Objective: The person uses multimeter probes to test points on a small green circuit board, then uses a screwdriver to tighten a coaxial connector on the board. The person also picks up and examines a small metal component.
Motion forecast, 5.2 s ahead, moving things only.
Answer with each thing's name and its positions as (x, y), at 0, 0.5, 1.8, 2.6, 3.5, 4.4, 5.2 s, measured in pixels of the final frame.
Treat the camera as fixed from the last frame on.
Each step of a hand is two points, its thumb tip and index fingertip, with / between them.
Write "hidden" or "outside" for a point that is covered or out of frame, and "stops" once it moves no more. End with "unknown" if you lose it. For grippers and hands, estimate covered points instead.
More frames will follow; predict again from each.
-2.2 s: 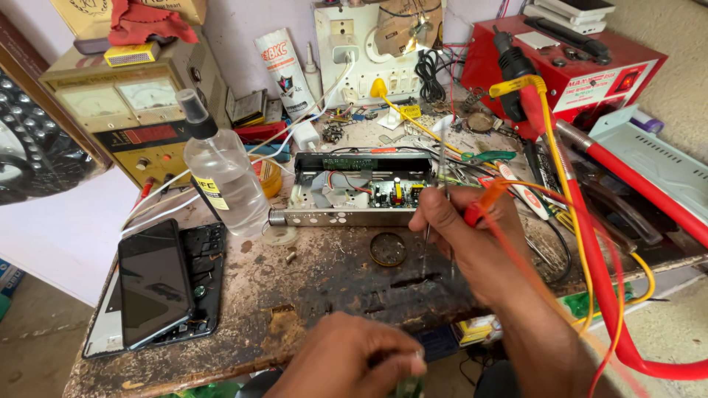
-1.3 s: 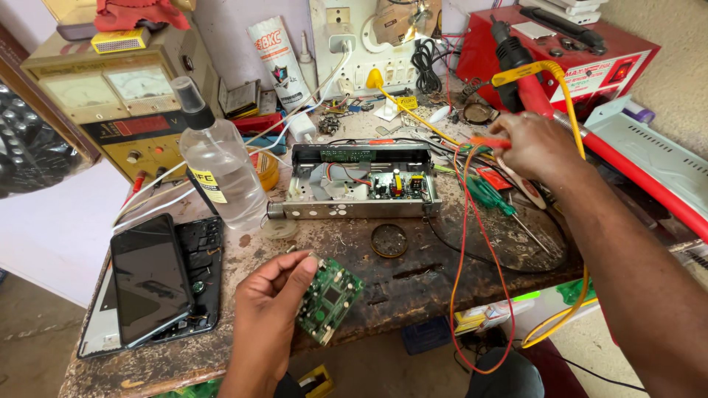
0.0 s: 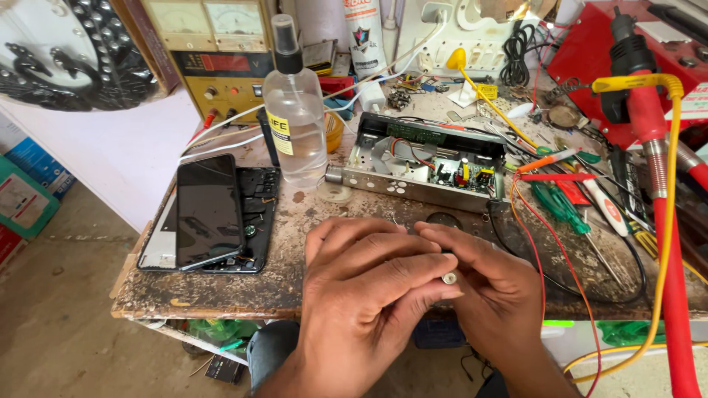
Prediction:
small green circuit board: (445, 273) (427, 296) (265, 242) (212, 216) (192, 202) (206, 202) (180, 202)
left hand: (454, 292)/(448, 258) (428, 327)/(423, 295) (246, 234)/(236, 206) (234, 236)/(218, 199) (231, 228)/(222, 196) (242, 241)/(235, 197) (215, 240)/(221, 202)
right hand: (438, 269)/(433, 233) (412, 298)/(409, 246) (292, 267)/(301, 247) (404, 291)/(408, 281) (457, 146)/(454, 128) outside (276, 243)/(264, 222)

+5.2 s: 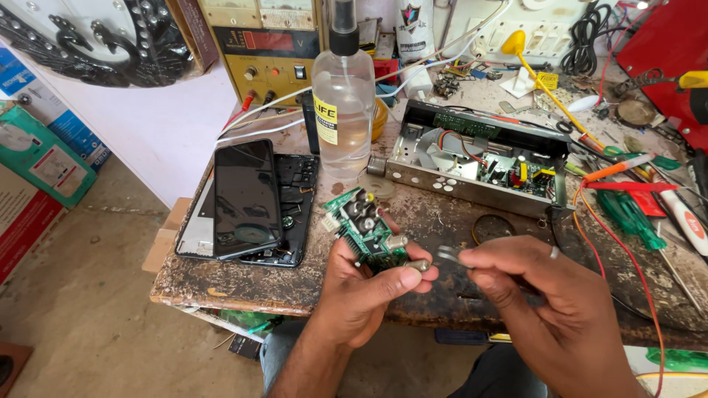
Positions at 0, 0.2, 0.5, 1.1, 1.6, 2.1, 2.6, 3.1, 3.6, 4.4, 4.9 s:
small green circuit board: (365, 229) (376, 225) (392, 233) (402, 242) (404, 243) (408, 249) (405, 243) (404, 242) (412, 246) stops
metal tweezers: (465, 259) (467, 267) (464, 280) (462, 303) (466, 298) (471, 302) (471, 305) (469, 299) (474, 310) stops
left hand: (411, 272)/(399, 229) (406, 262)/(395, 226) (405, 271)/(397, 219) (408, 282)/(402, 221) (411, 287)/(403, 221) (423, 295)/(411, 219) (422, 287)/(412, 220) (424, 285)/(410, 216) (432, 296)/(413, 214) (434, 295)/(412, 215) (433, 300)/(408, 206)
right hand: (479, 281)/(467, 259) (473, 291)/(463, 269) (468, 298)/(459, 282) (463, 306)/(450, 293) (464, 306)/(445, 291) (473, 310)/(456, 299) (473, 312)/(459, 311) (472, 301)/(455, 304) (470, 312)/(473, 319) (472, 307)/(470, 313) (467, 314)/(468, 321)

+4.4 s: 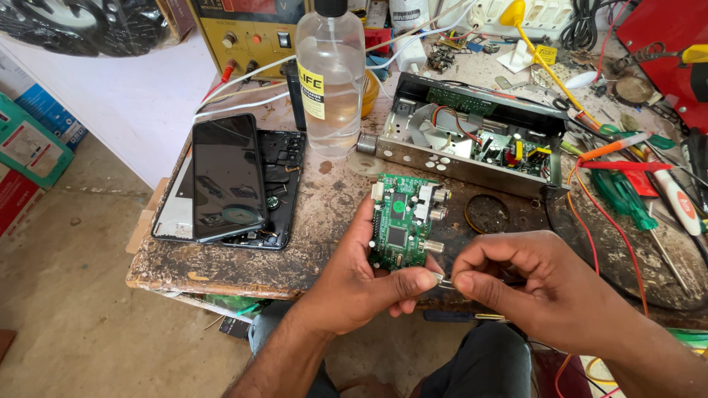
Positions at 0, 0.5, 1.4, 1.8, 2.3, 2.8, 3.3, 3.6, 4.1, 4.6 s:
small green circuit board: (405, 224) (407, 225) (411, 233) (405, 232) (410, 233) (411, 238) (406, 240) (403, 238) (398, 235) (397, 239)
metal tweezers: (462, 283) (462, 287) (485, 296) (474, 295) (473, 296) (471, 302) (471, 309) (472, 303) (470, 303) (466, 306)
left hand: (428, 275)/(406, 195) (426, 279)/(402, 186) (439, 296)/(422, 224) (436, 293)/(419, 219) (439, 294)/(422, 211) (439, 301)/(424, 216) (436, 305)/(421, 220) (432, 303)/(414, 213) (426, 293)/(411, 216) (422, 301)/(410, 230)
right hand: (463, 286)/(461, 291) (459, 292)/(459, 299) (471, 305)/(461, 298) (470, 311)/(454, 291) (468, 309)/(455, 293) (464, 311)/(451, 298) (461, 316)/(449, 302) (453, 311)/(443, 313) (454, 314)/(438, 312) (466, 320)/(451, 292)

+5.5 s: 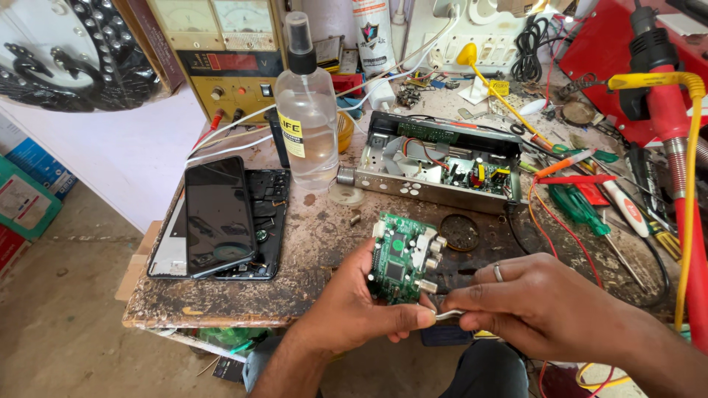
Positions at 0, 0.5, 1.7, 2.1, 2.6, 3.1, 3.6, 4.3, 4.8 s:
small green circuit board: (403, 259) (403, 261) (384, 258) (382, 252) (339, 238) (288, 239) (261, 256) (359, 278) (416, 271)
metal tweezers: (460, 313) (461, 319) (578, 128) (574, 142) (570, 159) stops
left hand: (429, 317)/(417, 262) (425, 320)/(417, 268) (373, 335)/(408, 235) (371, 329)/(405, 231) (368, 272)/(358, 235) (330, 266)/(309, 235) (319, 271)/(291, 248) (415, 284)/(384, 267) (458, 272)/(445, 269)
right hand: (467, 327)/(449, 303) (469, 330)/(448, 314) (576, 145)/(574, 132) (575, 137)/(575, 122) (386, 300)/(392, 275) (352, 272)/(356, 265) (344, 276)/(348, 275) (572, 321)/(567, 311) (707, 250)/(682, 230)

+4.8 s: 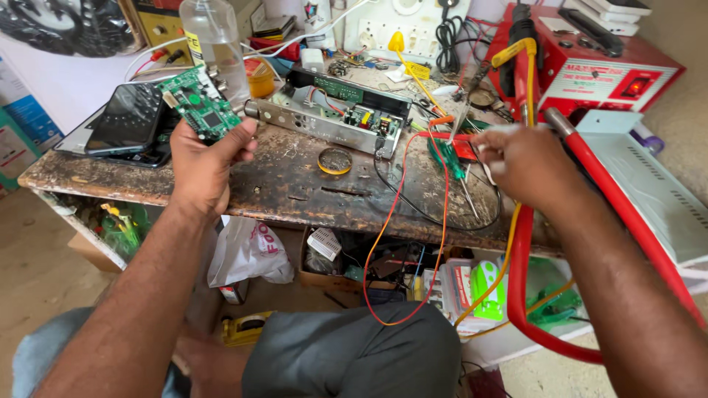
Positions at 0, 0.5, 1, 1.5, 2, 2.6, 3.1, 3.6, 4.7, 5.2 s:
small green circuit board: (202, 106) (208, 97) (164, 76) (159, 95) (163, 85) (137, 47) (129, 30) (122, 31) (130, 29) (135, 31)
open metal set-top box chassis: (334, 112) (332, 105) (291, 93) (263, 49) stops
small razor blade piece: hidden hidden hidden hidden (347, 52) (289, 54) (197, 58) (181, 57) (181, 50) (189, 56)
left hand: (251, 126)/(240, 121) (247, 117)/(241, 113) (205, 98)/(206, 92) (195, 105)/(197, 100) (199, 105)/(195, 93) (162, 65)/(176, 58) (151, 47)/(170, 39) (146, 47)/(164, 40) (155, 47)/(170, 42) (163, 51)/(176, 45)
right hand: (485, 156)/(473, 143) (359, 133)/(363, 120) (331, 123)/(330, 113) (366, 62)/(372, 56) (358, 55)/(360, 50) (365, 0)/outside (204, 59)/(207, 49) (188, 60)/(192, 47) (187, 54)/(191, 40) (196, 58)/(199, 46)

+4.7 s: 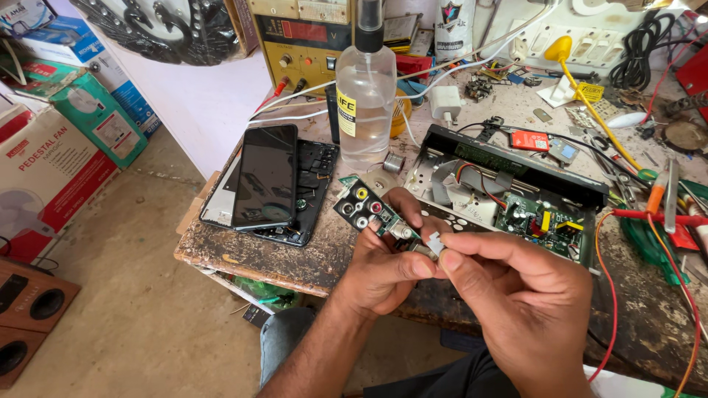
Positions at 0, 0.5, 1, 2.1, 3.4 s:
small green circuit board: (376, 217) (380, 216) (378, 218) (384, 218) (405, 194)
left hand: (426, 266)/(414, 221) (431, 266)/(418, 222) (432, 269)/(413, 224) (436, 269)/(421, 224) (422, 235)/(425, 200)

